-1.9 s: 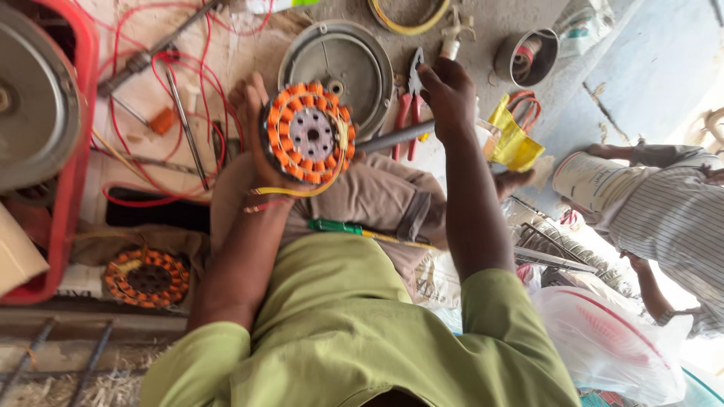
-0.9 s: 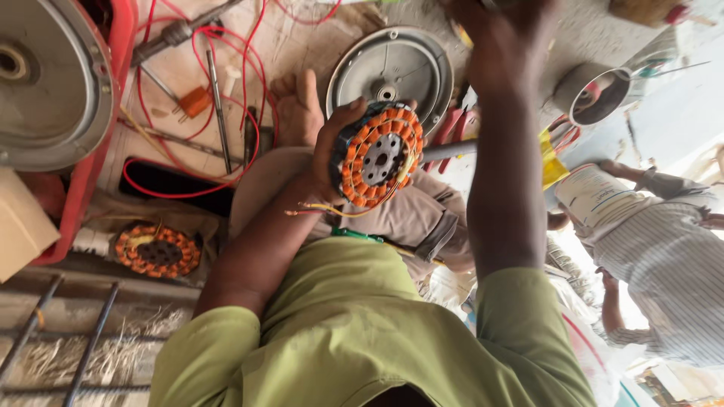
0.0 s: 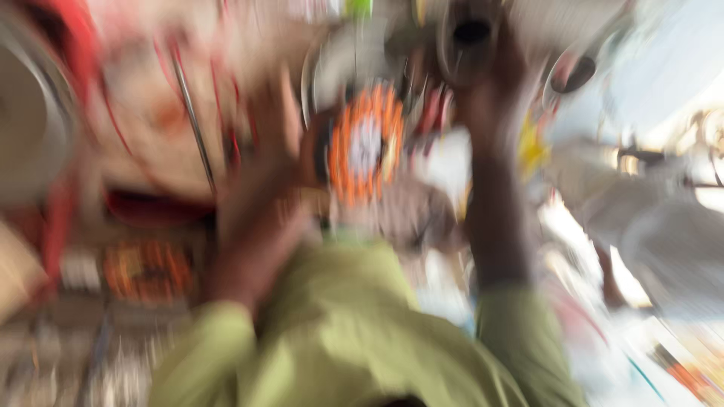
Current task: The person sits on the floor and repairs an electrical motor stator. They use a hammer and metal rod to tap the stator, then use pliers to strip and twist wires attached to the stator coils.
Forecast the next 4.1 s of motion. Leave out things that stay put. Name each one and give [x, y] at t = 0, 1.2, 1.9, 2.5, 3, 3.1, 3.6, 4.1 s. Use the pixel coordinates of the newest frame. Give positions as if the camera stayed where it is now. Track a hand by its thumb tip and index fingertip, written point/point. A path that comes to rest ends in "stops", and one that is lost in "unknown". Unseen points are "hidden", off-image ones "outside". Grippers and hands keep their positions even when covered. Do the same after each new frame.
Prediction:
stator with orange coils and lead wires: [364, 145] [355, 156] [353, 155] [354, 151] [354, 157] stops
short dark steel pipe: [467, 43] [456, 122] [473, 150] [558, 164] [463, 155] [464, 156] [454, 176] [457, 206]
left hand: [332, 83]/[388, 93] [313, 91]/[365, 91] [298, 92]/[348, 83] [328, 97]/[378, 107] [327, 101]/[374, 110] [327, 101]/[375, 111] [320, 99]/[368, 107] [308, 100]/[357, 103]
right hand: [430, 46]/outside [461, 81]/[444, 80] [487, 120]/[473, 107] [532, 103]/[522, 104] [478, 121]/[440, 117] [480, 122]/[439, 117] [481, 146]/[444, 148] [473, 175]/[437, 179]

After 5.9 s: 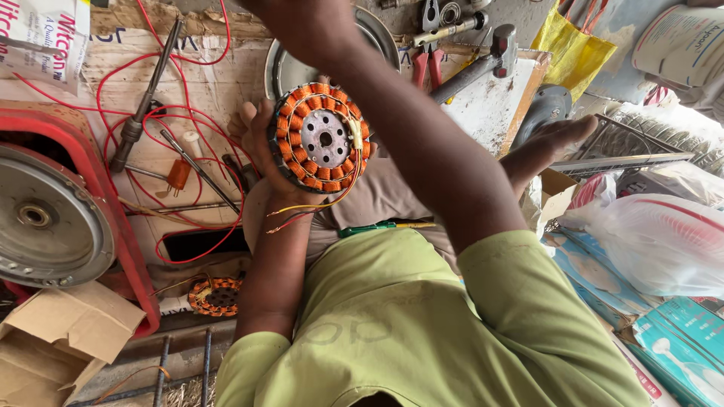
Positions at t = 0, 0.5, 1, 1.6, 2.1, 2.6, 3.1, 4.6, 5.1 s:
stator with orange coils and lead wires: [322, 138] [320, 135] [322, 134] [329, 123] [331, 125] [321, 113] [320, 117] [331, 133] [377, 155]
metal motor shaft: hidden hidden hidden [491, 116] [412, 143] [357, 164] [340, 154] [322, 102] [381, 145]
left hand: [254, 103]/[304, 84] [262, 104]/[318, 87] [256, 107]/[304, 85] [267, 131]/[305, 98] [280, 154]/[285, 98] [266, 138]/[285, 85] [254, 149]/[281, 81] [267, 153]/[316, 114] [310, 187]/[341, 137]

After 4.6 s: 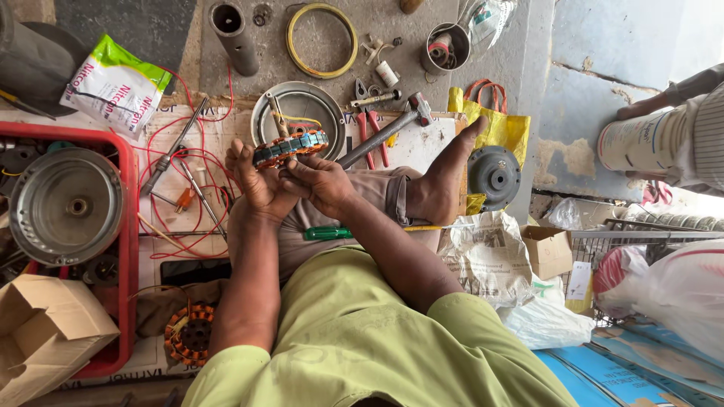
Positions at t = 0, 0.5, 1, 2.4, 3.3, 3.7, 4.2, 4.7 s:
stator with orange coils and lead wires: [290, 148] [315, 142] [346, 155] [364, 178] [333, 173] [295, 179] [348, 151] [309, 135]
metal motor shaft: [279, 122] [315, 132] [362, 140] [359, 152] [287, 148] [296, 169] [349, 158] [330, 109]
left hand: [233, 143]/[276, 132] [258, 152]/[286, 129] [270, 161]/[296, 99] [354, 241]/[331, 120] [327, 236]/[337, 146] [268, 206]/[298, 165] [246, 136]/[303, 143] [254, 116]/[299, 118]
right hand: [296, 164]/[288, 165] [318, 182]/[310, 166] [384, 148]/[357, 139] [347, 187]/[351, 141] [340, 203]/[335, 180] [338, 208]/[364, 146] [352, 194]/[362, 132] [320, 179]/[338, 127]

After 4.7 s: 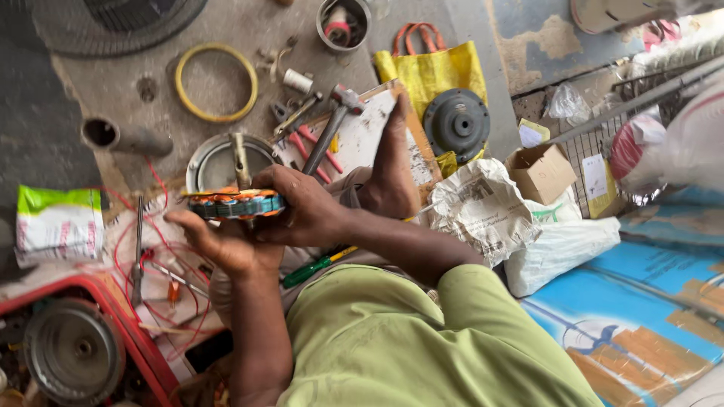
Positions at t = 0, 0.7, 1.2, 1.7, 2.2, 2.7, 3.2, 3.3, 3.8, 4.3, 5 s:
stator with orange coils and lead wires: [234, 203] [232, 231] [228, 234] [234, 231] [237, 227] [229, 223] [242, 236] [244, 237] [238, 240] [233, 240] [124, 201]
short dark steel pipe: [126, 138] [97, 117] [13, 161] [4, 158] [4, 158] hidden hidden hidden hidden hidden hidden
metal motor shaft: [241, 167] [238, 222] [233, 223] [241, 220] [242, 213] [246, 215] [251, 217] [254, 221] hidden hidden [125, 220]
long steel pipe with flanged base: hidden hidden hidden outside outside outside [249, 158] [214, 182] [175, 225] [159, 209] [90, 130]
left hand: [171, 215]/[222, 186] [185, 216]/[240, 195] [185, 219]/[240, 197] [186, 221]/[240, 198] [181, 229]/[231, 199] [180, 220]/[240, 182] [184, 251]/[238, 193] [185, 253]/[236, 193] [179, 252]/[244, 193] [175, 253]/[211, 214] [6, 195]/[77, 171]
right hand: [264, 242]/[254, 186] [129, 150]/[99, 97] [42, 183]/[10, 140] outside outside outside [291, 154]/[286, 96] [265, 172]/[256, 119] [244, 219]/[233, 179] [235, 216]/[220, 180] [156, 163]/[140, 171]

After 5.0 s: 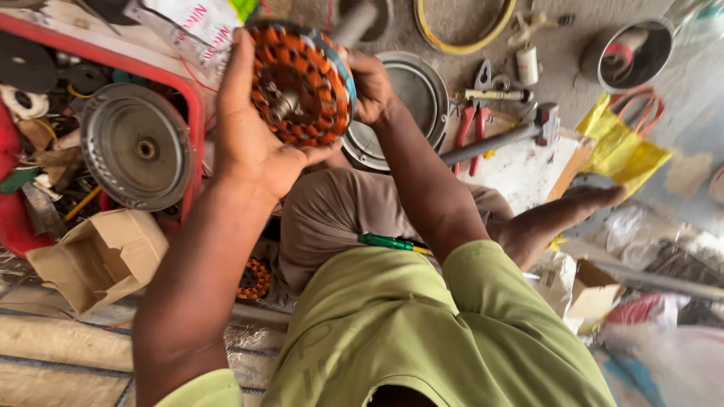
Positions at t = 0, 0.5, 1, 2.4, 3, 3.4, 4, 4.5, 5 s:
stator with orange coils and lead wires: [296, 85] [328, 73] hidden hidden hidden hidden hidden hidden hidden
metal motor shaft: [285, 104] [325, 59] hidden hidden hidden hidden hidden hidden hidden
long steel pipe with flanged base: [355, 25] hidden hidden hidden hidden [353, 112] [353, 112] hidden hidden
hammer with metal handle: [498, 140] [498, 140] [498, 140] [494, 134] [509, 132] [521, 133] [525, 140] [517, 146] [515, 147]
small metal tube spanner: hidden hidden hidden [281, 148] [254, 191] [259, 201] [258, 224] [270, 228] [267, 225]
left hand: [237, 39]/[299, 42] [309, 54]/[313, 32] unknown
right hand: [336, 48]/[313, 39] [376, 29]/[334, 26] [456, 95]/[458, 95] [511, 113]/[510, 118] [529, 104]/[521, 105] [531, 103]/[528, 103] [529, 107]/[533, 102] [519, 117]/[520, 117] [517, 119]/[513, 115]

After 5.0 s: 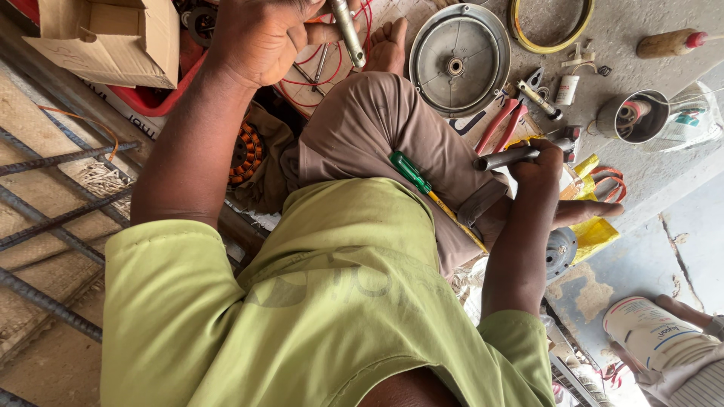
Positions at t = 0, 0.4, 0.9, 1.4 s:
small metal tube spanner: [348, 32] [346, 31] [320, 41] [347, 3]
left hand: outside/[313, 9] outside [335, 14]/[338, 13] [348, 3]/outside

